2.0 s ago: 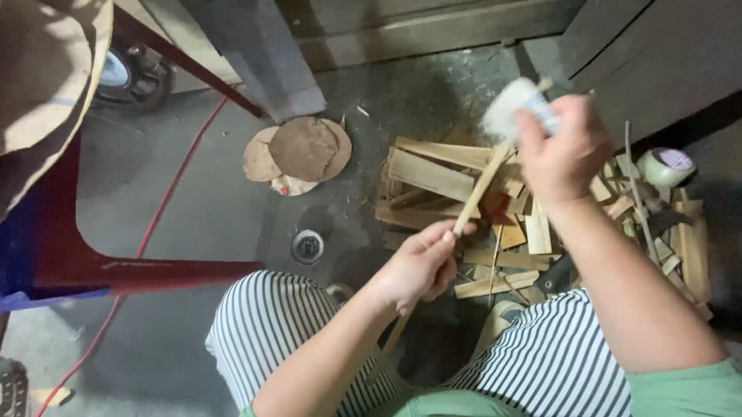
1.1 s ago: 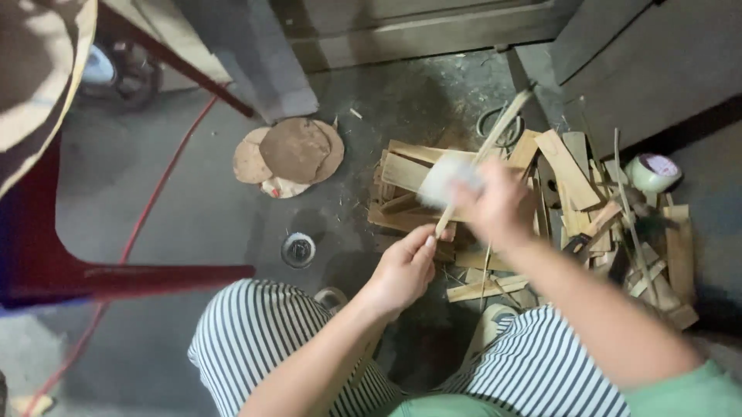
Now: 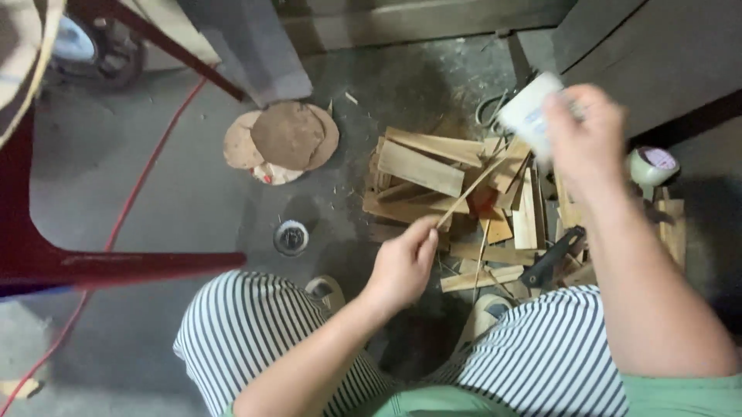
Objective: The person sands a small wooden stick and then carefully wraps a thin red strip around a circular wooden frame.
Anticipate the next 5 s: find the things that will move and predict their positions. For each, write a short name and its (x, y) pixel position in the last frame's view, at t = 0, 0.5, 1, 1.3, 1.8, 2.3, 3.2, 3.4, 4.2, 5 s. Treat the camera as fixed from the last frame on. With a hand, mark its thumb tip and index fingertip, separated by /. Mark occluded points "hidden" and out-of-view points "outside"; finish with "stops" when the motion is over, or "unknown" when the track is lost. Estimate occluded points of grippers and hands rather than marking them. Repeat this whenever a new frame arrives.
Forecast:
thin wooden stick: (442, 222) (456, 213) (443, 216) (443, 203) (352, 188) (410, 160) (465, 178) (424, 160) (464, 197) (463, 213)
piece of sandpaper: (533, 112) (492, 144) (557, 109) (451, 198) (474, 231) (478, 188) (438, 184) (537, 116) (472, 144) (516, 87)
left hand: (432, 239)/(438, 224) (448, 222)/(453, 224) (432, 227)/(435, 225) (431, 222)/(438, 213) (269, 172)/(310, 178) (326, 169)/(359, 155) (449, 204)/(461, 217) (416, 185)/(426, 197) (455, 216)/(462, 228) (455, 237)/(460, 244)
right hand: (554, 104)/(552, 100) (517, 123)/(567, 89) (598, 92)/(603, 88) (454, 158)/(462, 163) (483, 165)/(449, 202) (510, 138)/(479, 154) (457, 177)/(468, 189) (562, 105)/(571, 122) (460, 161)/(486, 167) (518, 90)/(527, 112)

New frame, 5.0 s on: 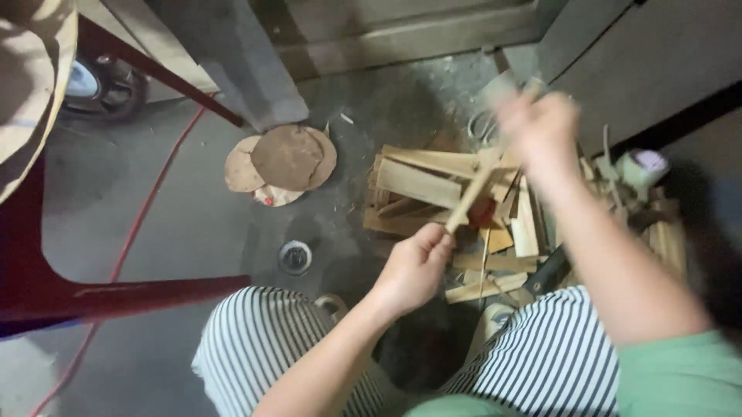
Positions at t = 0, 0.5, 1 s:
piece of sandpaper: (502, 97) (513, 108) (512, 109)
right hand: (504, 100)/(514, 121) (519, 105)/(528, 113) (527, 101)/(545, 111)

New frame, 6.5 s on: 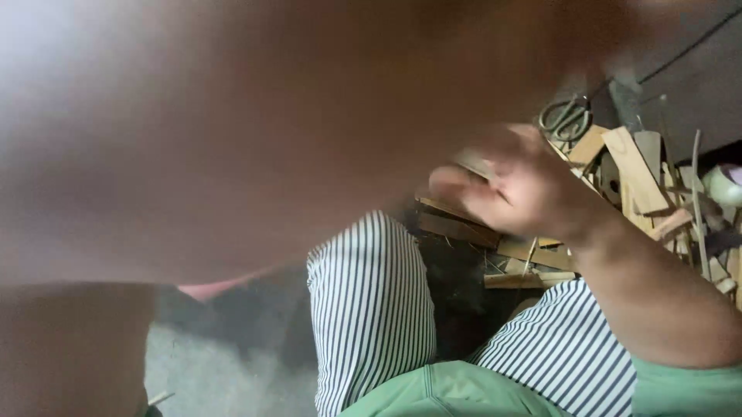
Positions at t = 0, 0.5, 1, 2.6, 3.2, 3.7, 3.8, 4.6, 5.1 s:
piece of sandpaper: (475, 162) (611, 163) stops
green-handled scissors: (572, 112) (572, 112) (572, 112) (618, 102) (678, 99) outside outside outside outside
long red plastic strap: (215, 287) (175, 161) hidden outside outside (548, 102) (519, 111) (589, 144) (586, 132)
right hand: (452, 195)/(439, 162) outside (723, 149)/(729, 152) (617, 132)/(616, 145) (639, 96)/(612, 94) (702, 4)/outside (669, 12)/outside (694, 69)/(696, 44) (727, 71)/outside

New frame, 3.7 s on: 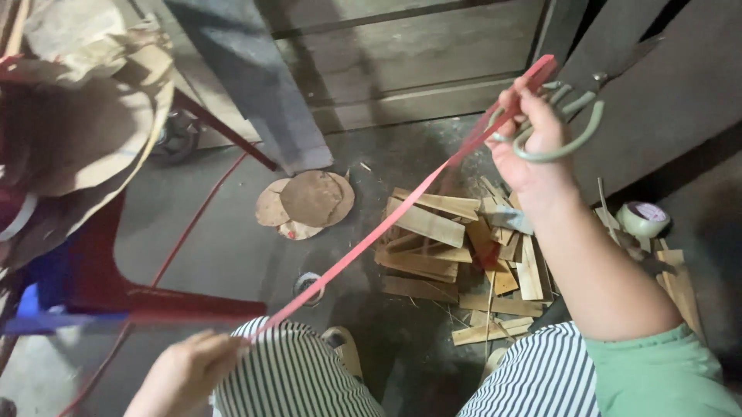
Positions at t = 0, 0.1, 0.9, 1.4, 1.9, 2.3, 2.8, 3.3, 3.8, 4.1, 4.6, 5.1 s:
green-handled scissors: (574, 104) (560, 105) (591, 175) (640, 190) (624, 184) (601, 190) (592, 183) (484, 269) (472, 277) (466, 283) (471, 299) (477, 298)
long red plastic strap: (417, 195) (389, 209) (462, 234) (462, 216) (463, 213) (441, 220) (428, 220) (398, 203) (398, 224) (411, 241) (418, 262) (436, 260)
left hand: (235, 360)/(241, 349) (233, 331)/(231, 310) (378, 274)/(384, 267) (366, 275)/(369, 274) (388, 294)/(394, 259) (440, 276)/(432, 237) (397, 246)/(405, 238) (391, 218)/(401, 214) (399, 233)/(398, 232) (411, 252)/(401, 218) (417, 280)/(442, 235) (434, 279)/(460, 236)
right hand: (521, 93)/(521, 84) (492, 106)/(493, 88) (531, 152)/(525, 130) (561, 149)/(570, 137) (544, 148)/(547, 141) (530, 154)/(533, 145) (525, 152)/(535, 142) (490, 255)/(480, 261) (490, 287)/(481, 286) (476, 297)/(478, 296) (492, 325)/(471, 316) (490, 328)/(463, 311)

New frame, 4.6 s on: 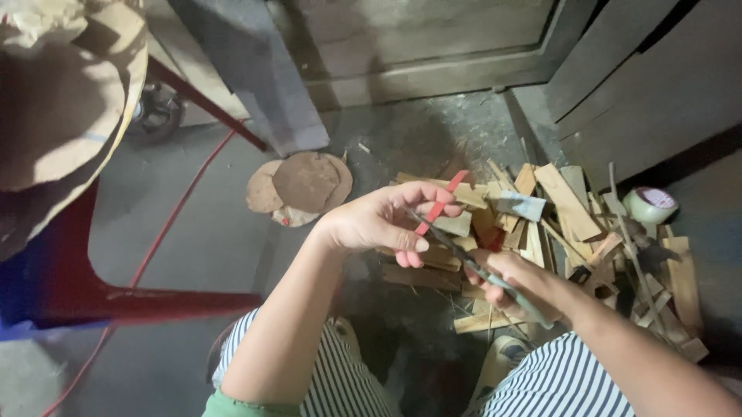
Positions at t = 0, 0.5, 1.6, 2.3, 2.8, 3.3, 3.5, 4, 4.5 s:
green-handled scissors: (478, 269) (478, 270) (528, 198) (604, 197) (589, 192) (566, 209) (544, 217) (482, 235) (472, 251)
long red plastic strap: (422, 228) (441, 227) (368, 305) hidden hidden hidden hidden hidden hidden
short red plastic strip: hidden hidden (489, 204) (522, 147) (515, 144) (490, 142) (467, 135) (413, 164) (395, 195)
left hand: (421, 247)/(449, 200) (439, 247)/(468, 202) (442, 309)/(491, 272) unknown
right hand: (497, 297)/(470, 289) (494, 301)/(462, 285) (481, 215)/(493, 214) (542, 219)/(565, 221) (535, 221)/(535, 217) (509, 241)/(513, 237) (487, 247)/(494, 244) (453, 263)/(455, 259) (454, 275)/(458, 272)

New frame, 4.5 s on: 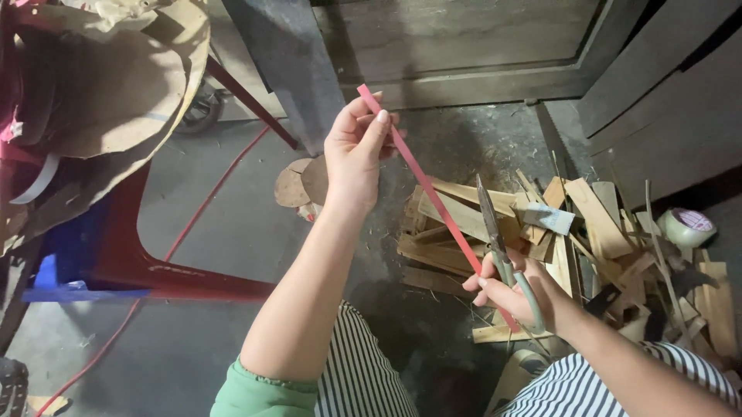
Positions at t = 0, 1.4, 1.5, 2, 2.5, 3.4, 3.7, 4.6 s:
green-handled scissors: (502, 257) (506, 272) (504, 272) (503, 273) (503, 273) (508, 277) (508, 276) (512, 281)
short red plastic strip: (431, 195) (411, 106) (415, 107) (429, 112) (435, 116) (430, 117) (420, 117) (430, 124)
left hand: (382, 113)/(377, 96) (435, 146)/(429, 119) (437, 146)/(433, 119) (450, 141)/(444, 113) (456, 148)/(449, 116) (453, 155)/(449, 122) (449, 159)/(445, 124) (456, 170)/(450, 135)
right hand: (482, 279)/(485, 277) (510, 294)/(481, 277) (510, 301)/(481, 279) (501, 279)/(488, 274) (496, 292)/(485, 272) (481, 286)/(508, 283) (487, 294)/(499, 271) (506, 300)/(500, 308)

